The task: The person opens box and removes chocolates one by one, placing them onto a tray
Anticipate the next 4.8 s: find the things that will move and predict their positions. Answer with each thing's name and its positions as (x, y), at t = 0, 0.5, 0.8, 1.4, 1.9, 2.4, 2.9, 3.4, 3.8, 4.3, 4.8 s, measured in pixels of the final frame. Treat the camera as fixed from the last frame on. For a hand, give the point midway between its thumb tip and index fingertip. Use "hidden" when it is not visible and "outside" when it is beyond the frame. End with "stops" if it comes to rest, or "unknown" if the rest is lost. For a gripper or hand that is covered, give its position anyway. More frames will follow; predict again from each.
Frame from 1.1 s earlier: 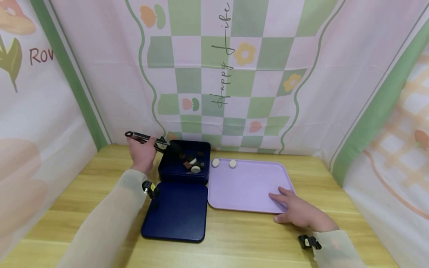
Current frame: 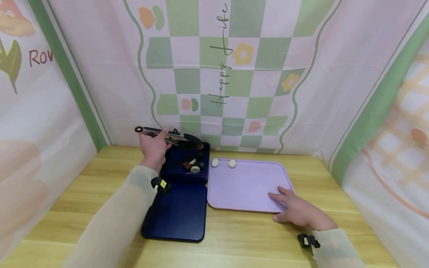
black kitchen tongs: (170, 136) (198, 136) (212, 141) (230, 152) (235, 156) (239, 155) (237, 149) (217, 126) (185, 119) (168, 128) (168, 136)
round brown chocolate: (200, 146) (225, 148) (236, 153) (246, 161) (248, 163) stops
left hand: (169, 127) (199, 127) (214, 133) (236, 147) (242, 152) (244, 151) (240, 144) (214, 121) (181, 113) (169, 122) (169, 129)

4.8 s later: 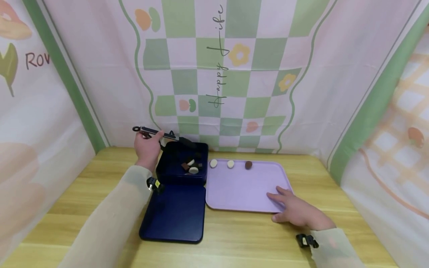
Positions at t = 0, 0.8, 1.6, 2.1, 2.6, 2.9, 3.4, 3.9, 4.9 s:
black kitchen tongs: (166, 137) (167, 142) (168, 144) (163, 145) (162, 143) (167, 140) (203, 139) (240, 152) (256, 160)
round dark chocolate: hidden hidden hidden hidden (193, 151) (199, 147) (233, 147) (262, 159) (273, 164)
left hand: (166, 130) (170, 135) (170, 137) (165, 137) (161, 136) (166, 133) (205, 131) (243, 149) (262, 157)

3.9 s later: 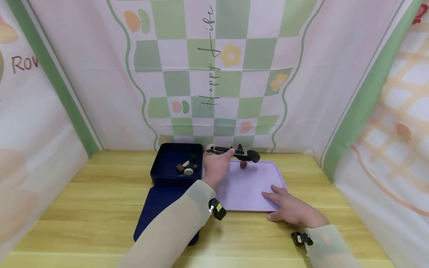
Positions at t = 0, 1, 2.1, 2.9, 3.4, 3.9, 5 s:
black kitchen tongs: (234, 153) (250, 160) (237, 138) (178, 126) (172, 135) (179, 140) (174, 142)
round dark chocolate: (256, 159) (267, 164) stops
left hand: (237, 149) (256, 157) (234, 133) (176, 122) (173, 130) (184, 135) (182, 137)

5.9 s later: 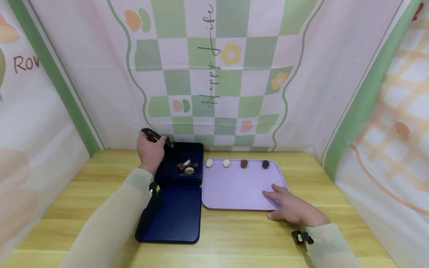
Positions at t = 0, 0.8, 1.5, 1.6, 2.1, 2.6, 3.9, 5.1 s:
black kitchen tongs: (163, 141) (161, 135) (203, 145) (207, 149) (214, 154) (214, 153) (201, 141) (159, 149)
round dark chocolate: hidden (188, 148) (215, 159) (215, 163) hidden hidden (208, 172) (208, 172)
left hand: (168, 135) (162, 127) (211, 140) (216, 143) (227, 156) (228, 152) (202, 135) (163, 141)

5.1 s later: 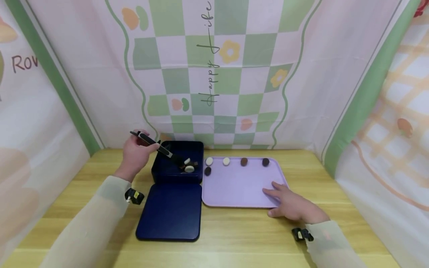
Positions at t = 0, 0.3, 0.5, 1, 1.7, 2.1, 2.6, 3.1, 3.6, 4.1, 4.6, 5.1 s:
black kitchen tongs: (159, 148) (161, 151) (162, 152) (157, 151) (153, 150) (146, 149) (149, 146) (179, 142) (211, 154) (223, 158) (212, 148) (175, 135)
rectangular brown chocolate: (182, 167) hidden hidden hidden (167, 162) (175, 160) (184, 152) (211, 152) (225, 163) (228, 171) stops
left hand: (163, 140) (166, 144) (168, 145) (164, 145) (158, 143) (147, 141) (148, 140) (179, 134) (218, 149) (227, 153) (215, 142) (179, 130)

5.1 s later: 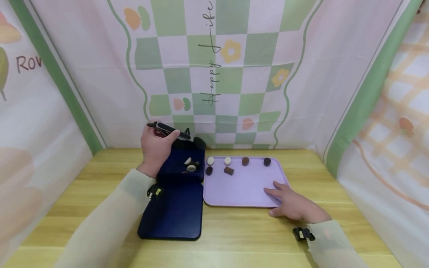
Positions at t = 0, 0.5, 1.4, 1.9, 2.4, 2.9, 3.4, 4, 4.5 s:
black kitchen tongs: (176, 134) (174, 145) (173, 151) (169, 150) (168, 149) (160, 148) (153, 148) (162, 146) (195, 147)
round white chocolate: (191, 168) (191, 168) (183, 168) (181, 169) (181, 165) (181, 166) (184, 162) (196, 155) (226, 160)
left hand: (181, 129) (178, 140) (179, 145) (175, 144) (174, 143) (163, 139) (156, 140) (160, 138) (194, 138)

